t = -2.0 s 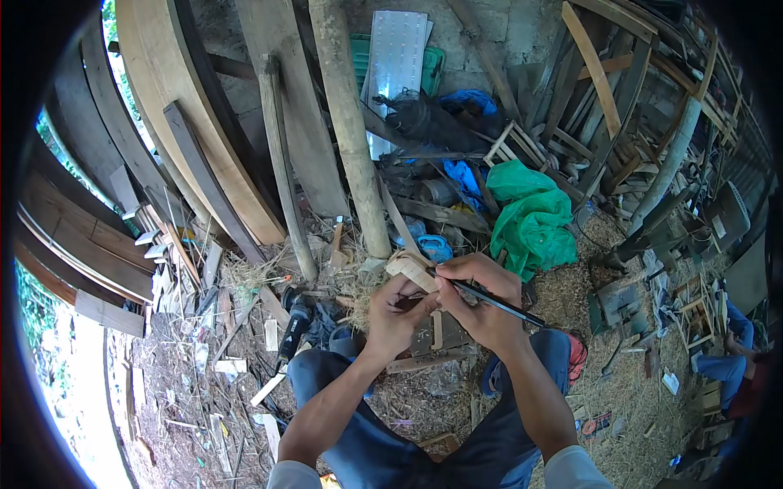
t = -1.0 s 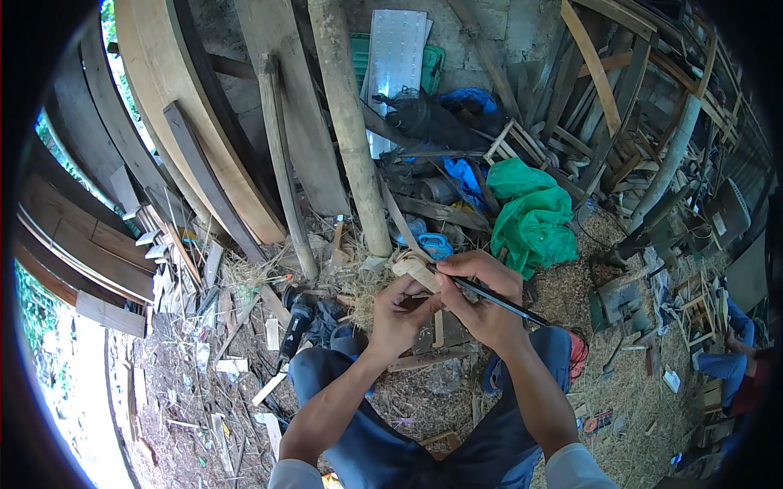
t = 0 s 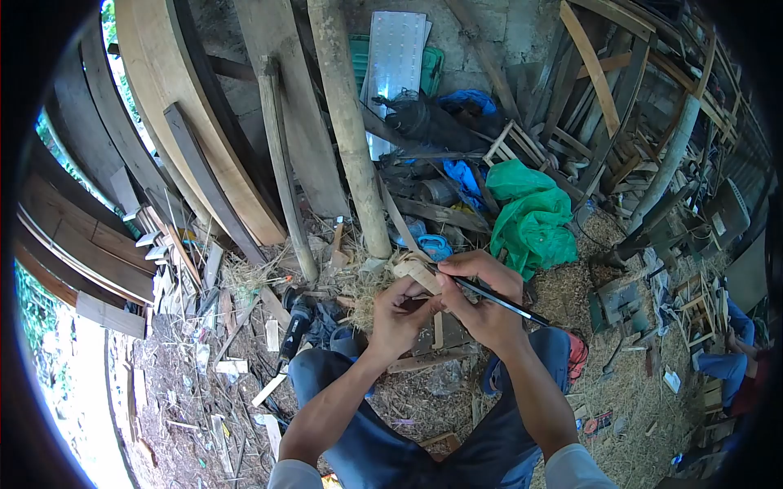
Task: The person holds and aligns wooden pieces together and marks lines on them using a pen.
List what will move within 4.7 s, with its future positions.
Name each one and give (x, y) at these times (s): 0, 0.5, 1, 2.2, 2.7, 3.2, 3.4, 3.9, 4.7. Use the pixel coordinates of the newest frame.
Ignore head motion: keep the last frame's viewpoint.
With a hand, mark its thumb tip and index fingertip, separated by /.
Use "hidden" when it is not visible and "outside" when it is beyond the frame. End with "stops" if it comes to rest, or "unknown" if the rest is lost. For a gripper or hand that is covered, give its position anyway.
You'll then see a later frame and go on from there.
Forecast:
black pen: (493, 298) (491, 298) (490, 297) (489, 285) (490, 280) (513, 265) (516, 264) (511, 277) (504, 294)
pale wooden handle piece: (420, 273) (419, 274) (419, 274) (393, 263) (396, 269) (422, 263) (426, 262) (429, 270) (431, 276)
tan wooden handle piece: (414, 258) (414, 259) (414, 259) (400, 252) (402, 256) (423, 249) (427, 249) (431, 257) (444, 272)
left hand: (442, 299)/(438, 276) (443, 301)/(439, 279) (442, 302)/(440, 278) (411, 271)/(401, 249) (414, 274)/(405, 257) (397, 266)/(388, 243) (406, 272)/(388, 244) (417, 280)/(411, 255) (431, 288)/(426, 264)
right hand: (443, 280)/(449, 266) (441, 280)/(446, 265) (442, 280)/(444, 266) (440, 277)/(444, 255) (438, 281)/(441, 254) (461, 265)/(464, 242) (464, 263)/(467, 241) (460, 272)/(461, 250) (443, 292)/(448, 254)

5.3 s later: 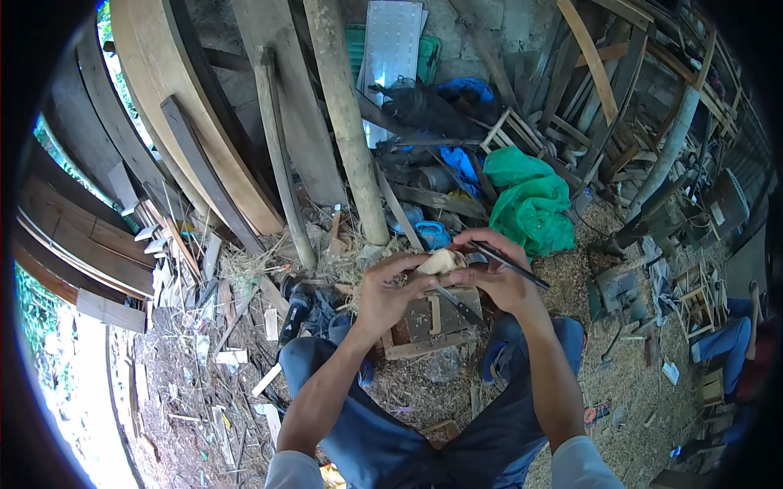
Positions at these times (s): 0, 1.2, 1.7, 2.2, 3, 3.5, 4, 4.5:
black pen: (509, 264) (486, 299) (487, 296) (490, 297) (484, 300) (453, 325) (500, 261) (501, 265)
pale wooden handle piece: (433, 264) (406, 311) (394, 310) (417, 304) hidden hidden (397, 310) (397, 310)
tan wooden handle piece: (453, 260) (442, 292) (445, 291) (449, 289) (442, 292) (429, 311) (452, 247) (451, 259)
pale wooden handle piece: (436, 315) (436, 315) (436, 315) (436, 315) (410, 307) (409, 300) (408, 244) (432, 261)
left hand: (432, 281)/(428, 259) (408, 318)/(402, 308) (398, 316)/(388, 314) (418, 306)/(414, 296) (411, 316)/(405, 304) (412, 305)/(405, 298) (404, 251)/(398, 237) (430, 258)/(425, 248)
right hand: (455, 278)/(459, 240) (454, 297)/(462, 281) (458, 296)/(466, 282) (459, 294)/(469, 283) (453, 299)/(463, 288) (441, 320)/(446, 310) (465, 253)/(473, 245) (459, 257)/(467, 247)

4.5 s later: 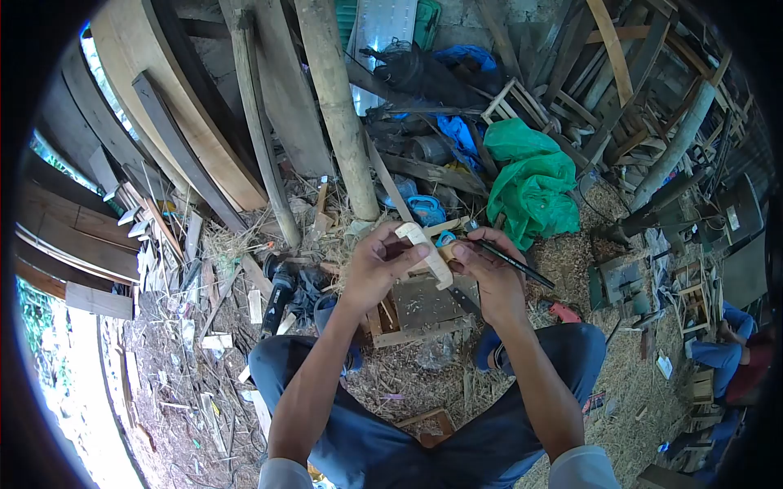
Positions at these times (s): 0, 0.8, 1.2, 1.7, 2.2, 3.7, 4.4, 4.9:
black pen: (511, 262) (513, 279) (513, 290) (544, 262) (506, 285) (504, 294) stops
tan wooden handle piece: (450, 251) (450, 242) (446, 242) (425, 244) stops
pale wooden handle piece: (427, 253) (425, 235) (431, 240) (477, 210) (421, 245) stops
left hand: (424, 249)/(419, 236) (431, 259)/(436, 249) (426, 255)/(432, 245) (411, 259)/(427, 231) (405, 264)/(426, 239) (427, 261)/(431, 249) stops
right hand: (461, 250)/(471, 237) (446, 263)/(468, 231) (451, 270)/(475, 232) (493, 244)/(509, 212) (440, 275)/(466, 235) stops

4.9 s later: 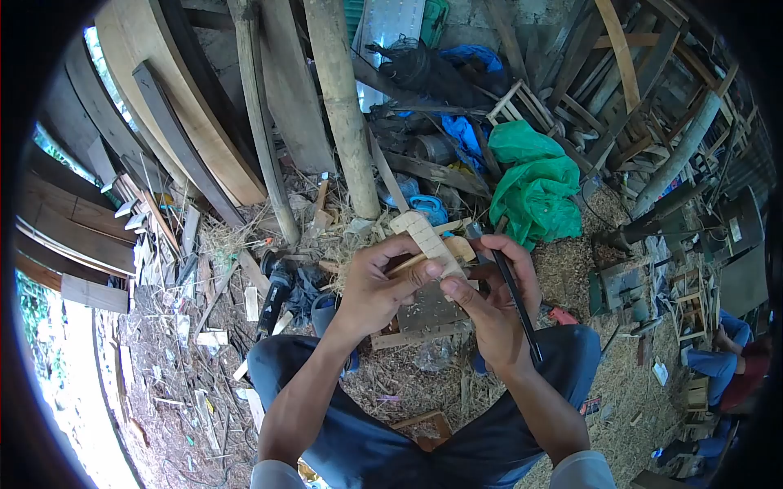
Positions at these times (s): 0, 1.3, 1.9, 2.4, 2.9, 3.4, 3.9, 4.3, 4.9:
black pen: (517, 303) (517, 302) (516, 305) (514, 305) (514, 307) (544, 302) (503, 304) (538, 305) (516, 304)
tan wooden handle piece: (433, 256) (431, 255) (430, 258) (428, 257) (427, 259) (422, 259) (426, 262) (416, 252) (419, 256)
pale wooden handle piece: (432, 246) (428, 247) (426, 247) (425, 245) (425, 247) (424, 252) (433, 258) (416, 248) (425, 246)
right hand: (450, 287)/(481, 241) (448, 289)/(482, 238) (445, 291)/(479, 241) (443, 291)/(477, 238) (442, 293)/(476, 241) (497, 274)/(505, 239) (468, 287)/(476, 271) (473, 278)/(475, 267) (444, 292)/(463, 252)

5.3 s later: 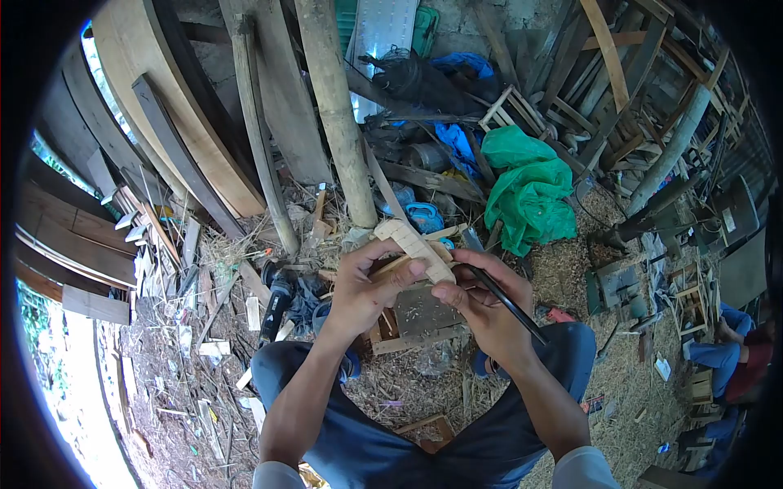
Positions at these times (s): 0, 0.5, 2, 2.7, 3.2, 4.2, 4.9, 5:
black pen: (508, 303) (504, 311) (501, 320) (510, 287) (505, 290) (510, 295) stops
tan wooden handle piece: (412, 260) (412, 260) (407, 259) (428, 256) stops
pale wooden handle piece: (418, 251) (419, 251) (418, 252) (437, 243) (417, 260) stops
right hand: (441, 290)/(454, 255) (440, 289)/(451, 255) (463, 289)/(467, 279) (454, 273)/(467, 241) (433, 294)/(452, 261) (442, 288)/(464, 250) stops

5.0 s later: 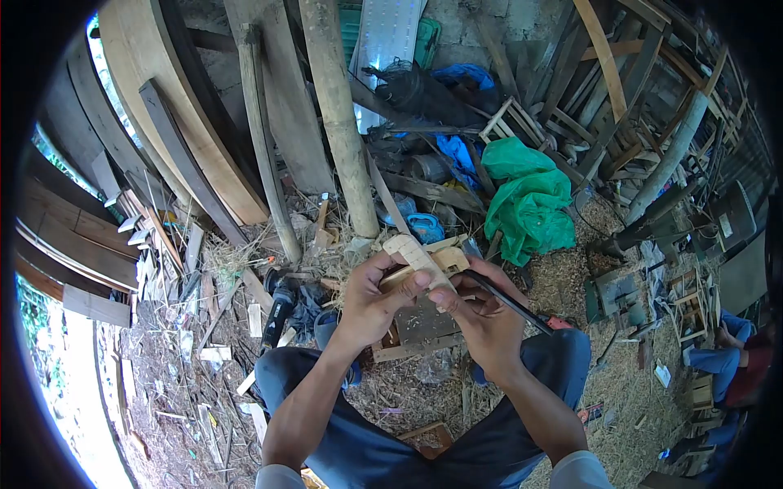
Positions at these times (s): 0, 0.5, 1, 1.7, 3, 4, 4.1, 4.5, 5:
black pen: (508, 301) (506, 303) (513, 306) (495, 325) (494, 325) (496, 325) (496, 325) (518, 310) (483, 315)
tan wooden handle piece: (431, 264) (429, 265) (418, 257) (418, 257) (416, 259) (417, 258) (417, 258) (411, 257) (420, 263)
left hand: (424, 277)/(425, 263) (424, 276)/(421, 264) (413, 268)/(414, 260) (412, 271)/(412, 254) (412, 270)/(412, 256) (412, 270)/(413, 256) (412, 269)/(413, 256) (408, 265)/(408, 260) (423, 277)/(421, 265)
right hand: (441, 296)/(463, 260) (441, 295)/(462, 258) (479, 272)/(478, 253) (443, 292)/(444, 273) (441, 294)/(443, 275) (440, 294)/(442, 275) (440, 295)/(443, 275) (487, 274)/(486, 250) (450, 295)/(458, 281)

